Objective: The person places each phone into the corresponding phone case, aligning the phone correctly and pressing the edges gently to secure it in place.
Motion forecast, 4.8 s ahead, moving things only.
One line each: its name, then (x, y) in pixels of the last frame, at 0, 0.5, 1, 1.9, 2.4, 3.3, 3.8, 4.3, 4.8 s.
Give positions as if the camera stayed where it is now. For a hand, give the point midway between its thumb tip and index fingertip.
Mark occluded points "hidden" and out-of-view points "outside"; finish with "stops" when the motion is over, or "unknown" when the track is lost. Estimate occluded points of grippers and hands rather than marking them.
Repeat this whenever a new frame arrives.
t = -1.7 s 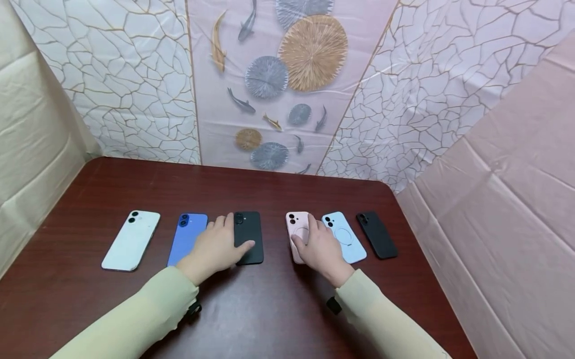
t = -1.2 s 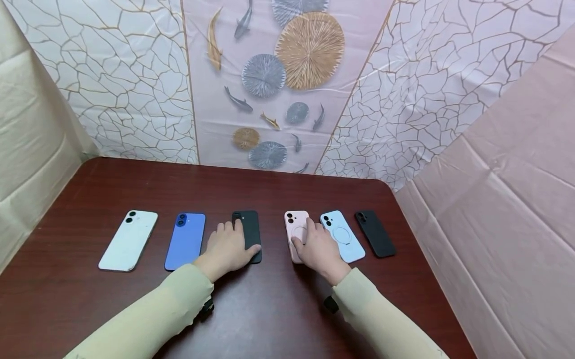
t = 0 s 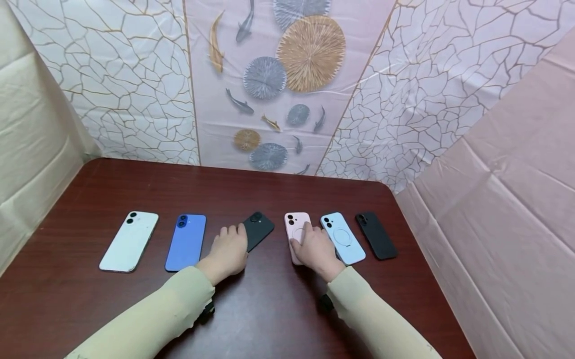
black smartphone: (252, 234) (252, 234) (251, 236) (243, 244) (237, 244) (235, 235) (240, 235) stops
pink phone case with ring: (299, 237) (298, 235) (298, 235) (300, 236) (299, 238) (290, 236) (284, 233) (275, 232) (269, 233)
left hand: (253, 236) (253, 236) (249, 241) (243, 241) (239, 238) (235, 232) (240, 231) (239, 233) (243, 235)
right hand: (306, 233) (302, 229) (302, 227) (314, 221) (312, 223) (305, 221) (300, 218) (290, 217) (286, 218)

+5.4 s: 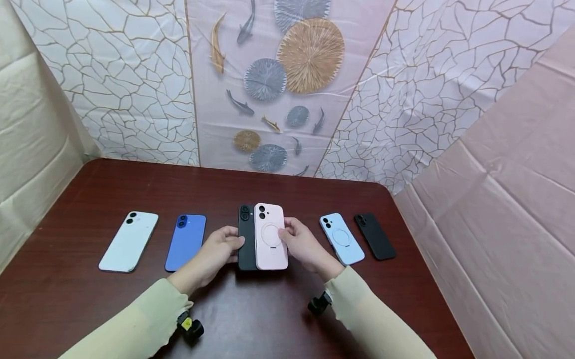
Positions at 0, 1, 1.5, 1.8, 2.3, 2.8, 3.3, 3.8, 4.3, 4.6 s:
black smartphone: (247, 237) (247, 245) (247, 248) (245, 250) hidden hidden hidden hidden hidden hidden
pink phone case with ring: (270, 236) (264, 241) (264, 242) (262, 244) (259, 243) (260, 244) (258, 245) (260, 250) (263, 255) (262, 256)
left hand: (252, 236) (256, 237) (255, 240) (255, 238) (257, 239) (260, 241) (258, 242) (260, 247) (263, 251) (262, 252)

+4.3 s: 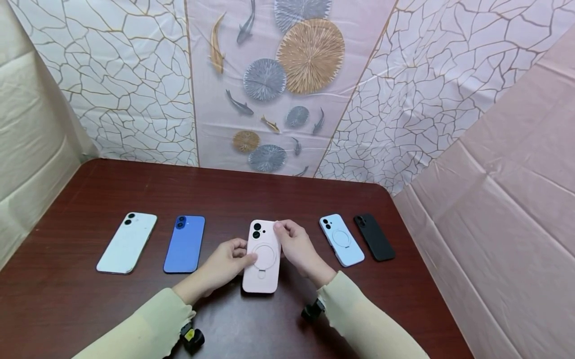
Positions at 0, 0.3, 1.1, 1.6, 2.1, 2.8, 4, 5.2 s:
left hand: (263, 252) (262, 253) (262, 252) (264, 254) (260, 244) (259, 240) (253, 232) (253, 231)

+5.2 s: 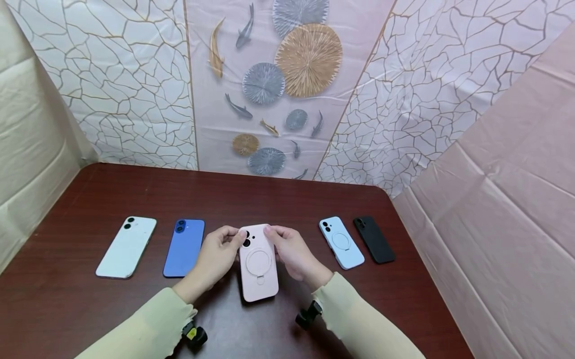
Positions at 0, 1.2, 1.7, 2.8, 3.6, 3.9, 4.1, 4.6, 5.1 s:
pink phone case with ring: (258, 262) (258, 267) (258, 259) (257, 255) (257, 249) stops
left hand: (252, 234) (253, 234) (254, 227) (255, 227) (257, 240) (256, 241) (257, 242) (260, 256) (256, 258)
right hand: (267, 230) (265, 232) (268, 226) (268, 229) (272, 224) (272, 225) (272, 225) (276, 220) (272, 222)

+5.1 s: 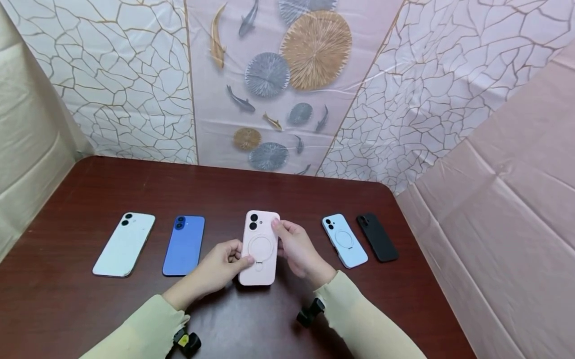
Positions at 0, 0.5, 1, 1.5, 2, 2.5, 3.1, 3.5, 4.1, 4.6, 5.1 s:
pink phone case with ring: (260, 247) (257, 238) (261, 240) (262, 235) (262, 237) (259, 240) (253, 230) stops
left hand: (258, 259) (256, 249) (262, 252) (262, 256) (261, 258) (258, 246) (252, 238) stops
right hand: (275, 221) (269, 226) (273, 230) (275, 227) (274, 227) (272, 232) (260, 241) (261, 243) (263, 242) (268, 236) (268, 238)

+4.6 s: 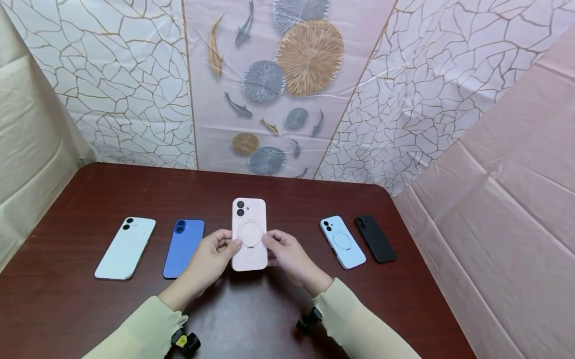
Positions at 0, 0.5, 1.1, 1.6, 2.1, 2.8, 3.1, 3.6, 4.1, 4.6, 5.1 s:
pink phone case with ring: (250, 234) (249, 235) (241, 239) (219, 239) (223, 240) (227, 245) (230, 246) stops
left hand: (249, 239) (249, 239) (241, 243) (218, 239) (217, 239) (222, 247) (226, 250) (229, 248) (231, 250) (233, 253) (227, 250)
right hand: (266, 237) (266, 239) (258, 244) (238, 245) (242, 242) (246, 245) (248, 246) (250, 248) (251, 250) (250, 251) (259, 247)

